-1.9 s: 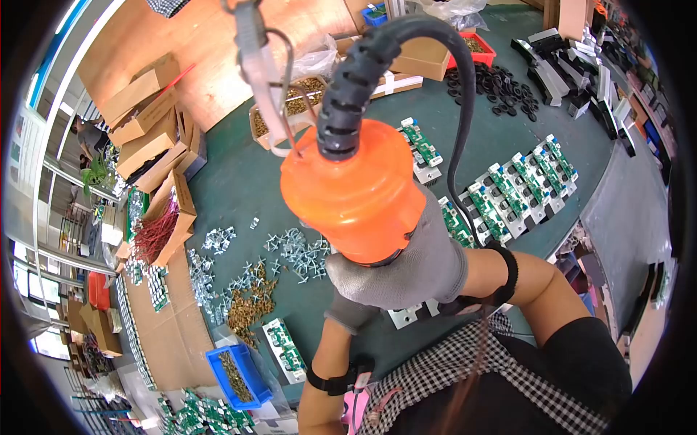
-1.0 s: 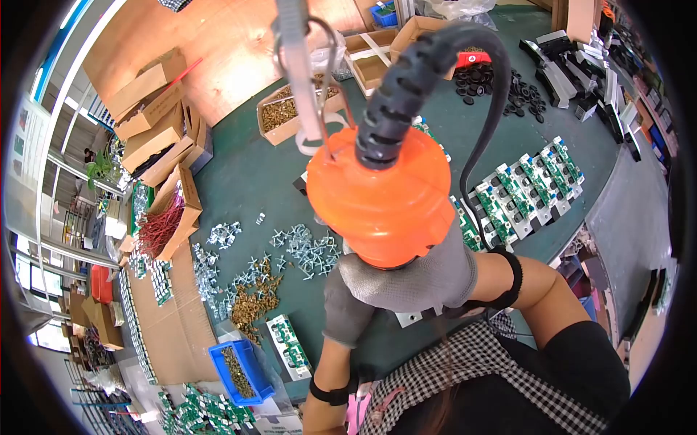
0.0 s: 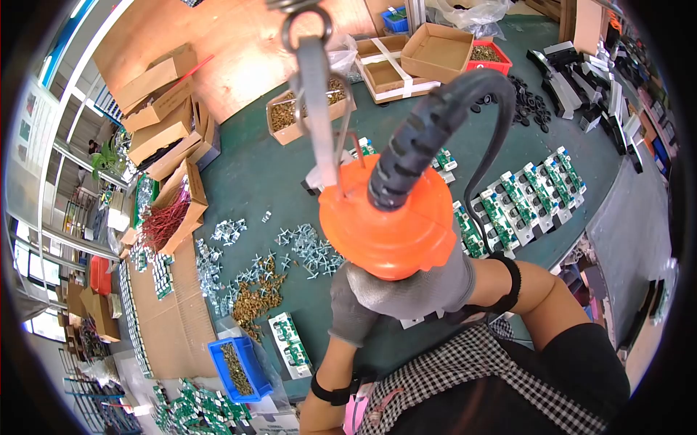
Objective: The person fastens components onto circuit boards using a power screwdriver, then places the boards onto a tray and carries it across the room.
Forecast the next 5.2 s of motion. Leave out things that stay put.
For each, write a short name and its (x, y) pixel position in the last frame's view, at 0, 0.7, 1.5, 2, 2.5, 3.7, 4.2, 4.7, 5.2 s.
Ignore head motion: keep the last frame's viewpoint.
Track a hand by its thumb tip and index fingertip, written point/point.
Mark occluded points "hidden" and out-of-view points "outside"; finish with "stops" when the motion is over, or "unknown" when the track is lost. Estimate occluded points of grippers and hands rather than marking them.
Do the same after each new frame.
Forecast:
orange power screwdriver: (388, 220) (501, 182) (543, 233) (540, 250) (537, 248) (418, 257) (567, 159) (554, 155) (568, 146)
circuit board on heatsink: (412, 322) (412, 322) (412, 322) (412, 322) (412, 322) hidden (408, 308) (340, 330) (340, 330)
left hand: (391, 277)/(380, 259) (329, 283)/(325, 277) (359, 293)/(357, 281) (375, 305)/(388, 292) (380, 308)/(387, 297) (406, 310)/(389, 294) (429, 315)/(406, 265) (330, 286)/(324, 266) (369, 245)/(367, 239)
right hand: (352, 271)/(344, 206) (429, 238)/(432, 145) (454, 269)/(484, 172) (459, 296)/(475, 192) (441, 305)/(468, 205) (370, 314)/(370, 260) (527, 214)/(514, 101) (505, 210)/(510, 111) (503, 212)/(511, 108)

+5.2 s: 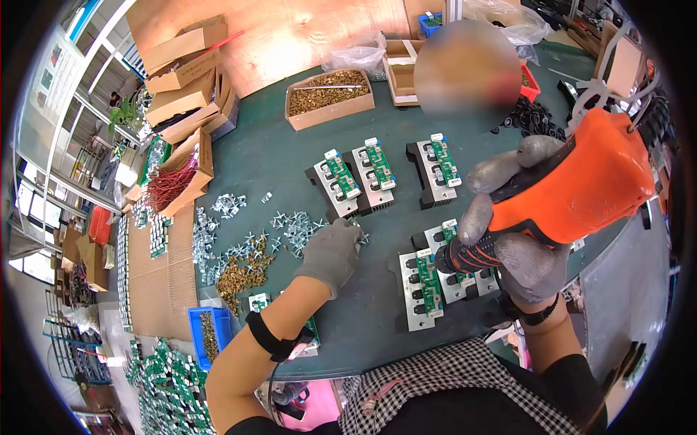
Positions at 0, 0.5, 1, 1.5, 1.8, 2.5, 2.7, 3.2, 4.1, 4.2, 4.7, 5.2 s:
orange power screwdriver: (566, 194) (598, 210) (591, 217) (525, 207) (462, 183) (437, 200) (437, 200) (435, 206) (584, 232) (591, 257) (583, 302) (563, 291)
left hand: (358, 245)/(358, 238) (388, 273)/(396, 270) (392, 279)/(400, 274) (409, 279)/(405, 265) (406, 280)/(399, 264) (403, 269)/(387, 238) (395, 278)/(386, 248) (406, 280)/(398, 259) (386, 271)/(383, 261) (395, 283)/(398, 276) (388, 299)/(404, 294) (381, 291)/(379, 276)
right hand: (478, 248)/(514, 140) (537, 257)/(583, 138) (525, 267)/(561, 153) (447, 241)/(465, 178) (416, 238)/(436, 174) (415, 254)/(439, 189) (414, 254)/(435, 186) (400, 247)/(408, 204) (495, 280)/(536, 170) (518, 309)/(561, 183) (504, 361)/(567, 234) (452, 321)/(503, 255)

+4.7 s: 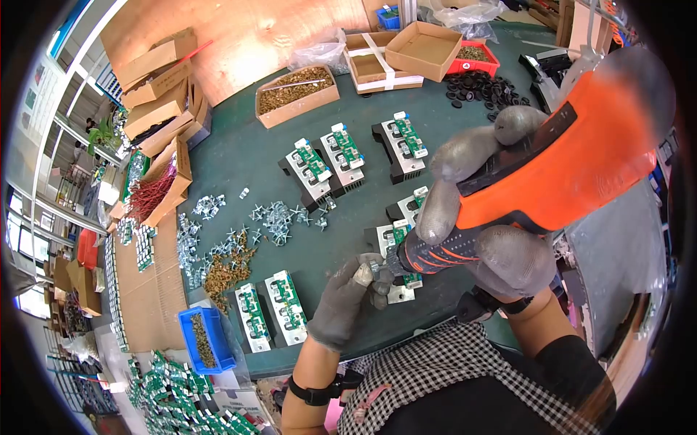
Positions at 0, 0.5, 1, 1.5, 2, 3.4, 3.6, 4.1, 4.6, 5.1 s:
orange power screwdriver: (544, 176) (530, 194) (466, 189) (433, 202) (521, 142) (508, 156) (514, 161) (493, 139) (472, 123) (467, 136)
circuit board on heatsink: (397, 266) (397, 266) (397, 266) (397, 266) (397, 266) (397, 266) (405, 250) (403, 259) stops
left hand: (367, 264)/(384, 262) (359, 259)/(356, 245) (395, 280)/(388, 262) (392, 277)/(384, 259) (384, 284)/(371, 250) (427, 290)/(368, 242) (429, 284)/(371, 240) (398, 273)/(336, 225) (350, 209)/(320, 155) (466, 199)/(408, 73)
right hand: (483, 263)/(501, 118) (425, 253)/(450, 160) (391, 248)/(404, 177) (370, 257)/(378, 191) (431, 220)/(429, 117) (448, 205)/(450, 134) (445, 213)/(449, 135) (431, 187)/(447, 114) (422, 174)/(428, 103) (388, 194)/(405, 123)

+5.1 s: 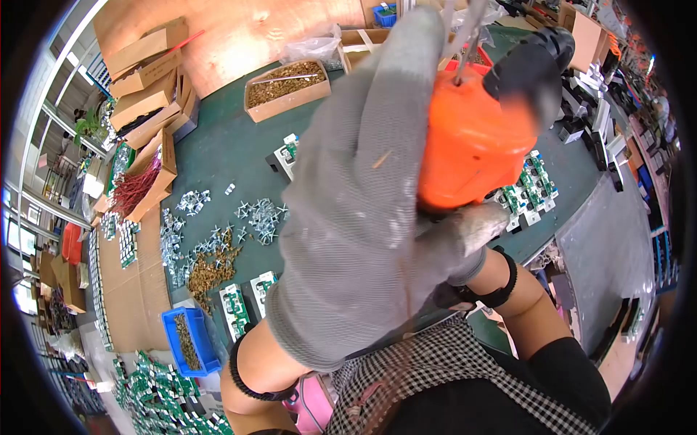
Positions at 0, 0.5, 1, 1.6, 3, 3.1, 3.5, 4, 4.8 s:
orange power screwdriver: (475, 139) (479, 115) (513, 170) (496, 144) (488, 209) (504, 180) (567, 98) (568, 97) (555, 85)
circuit board on heatsink: (395, 262) (395, 262) (395, 262) (395, 262) (388, 264) (390, 265) (340, 276) (310, 273) (310, 273)
left hand: (477, 206)/(424, 68) (361, 179)/(335, 132) (404, 291)/(381, 225) (405, 295)/(371, 230) (399, 294)/(368, 235) (402, 296)/(375, 235) (375, 307)/(359, 258) (289, 230)/(283, 209) (351, 231)/(347, 225)
right hand: (389, 197)/(410, 122) (411, 180)/(425, 102) (440, 221)/(446, 144) (422, 191)/(437, 123) (397, 263)/(395, 180) (421, 256)/(422, 145) (551, 121)/(539, 48) (552, 118)/(547, 56) (514, 120)/(516, 54)

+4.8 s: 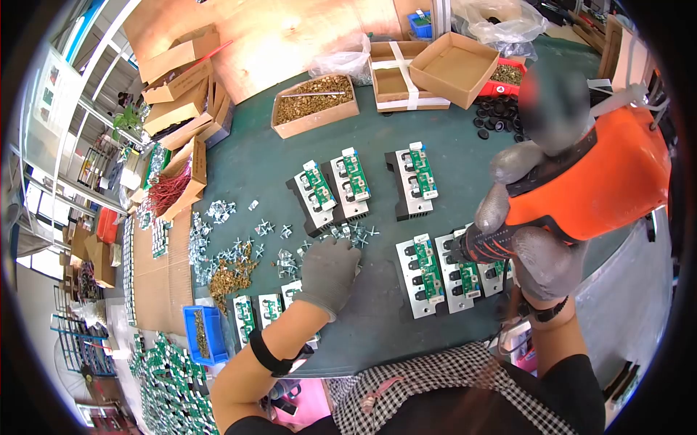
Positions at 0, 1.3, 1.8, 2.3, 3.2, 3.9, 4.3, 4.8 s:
orange power screwdriver: (577, 187) (508, 182) (424, 175) (457, 172) (496, 152) (581, 235) (582, 254) (554, 251)
left hand: (355, 267)/(352, 260) (401, 267)/(400, 248) (406, 267)/(398, 253) (430, 263)/(419, 232) (348, 276)/(348, 263) (396, 278)/(403, 279) (395, 283)/(401, 286) (409, 284)/(410, 285)
right hand: (500, 237)/(538, 124) (424, 231)/(430, 179) (392, 228)/(394, 174) (395, 229)/(409, 160) (412, 214)/(417, 145) (481, 306)/(536, 165) (494, 335)/(549, 175) (452, 287)/(475, 232)

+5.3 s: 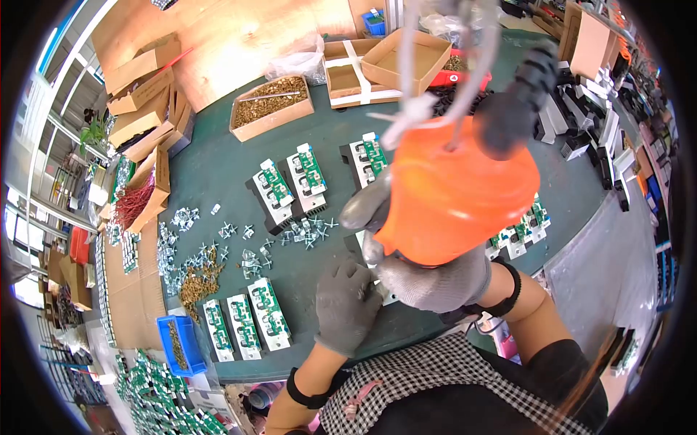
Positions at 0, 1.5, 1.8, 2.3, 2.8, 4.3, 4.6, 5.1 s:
orange power screwdriver: (455, 194) (425, 206) (473, 135) (439, 138) (454, 167) (542, 126) (556, 119) (575, 132)
left hand: (380, 285)/(374, 273) (382, 281)/(376, 262) (369, 281)/(365, 262) (371, 253)/(365, 234) (371, 253)/(362, 237) (323, 236)/(320, 222) (361, 228)/(356, 225) (408, 249)/(407, 251)
right hand: (375, 268)/(366, 205) (356, 267)/(351, 195) (378, 212)/(372, 141) (377, 194)/(372, 131) (375, 205)/(368, 148) (491, 170)/(504, 80) (495, 170)/(514, 82) (529, 175)/(529, 77)

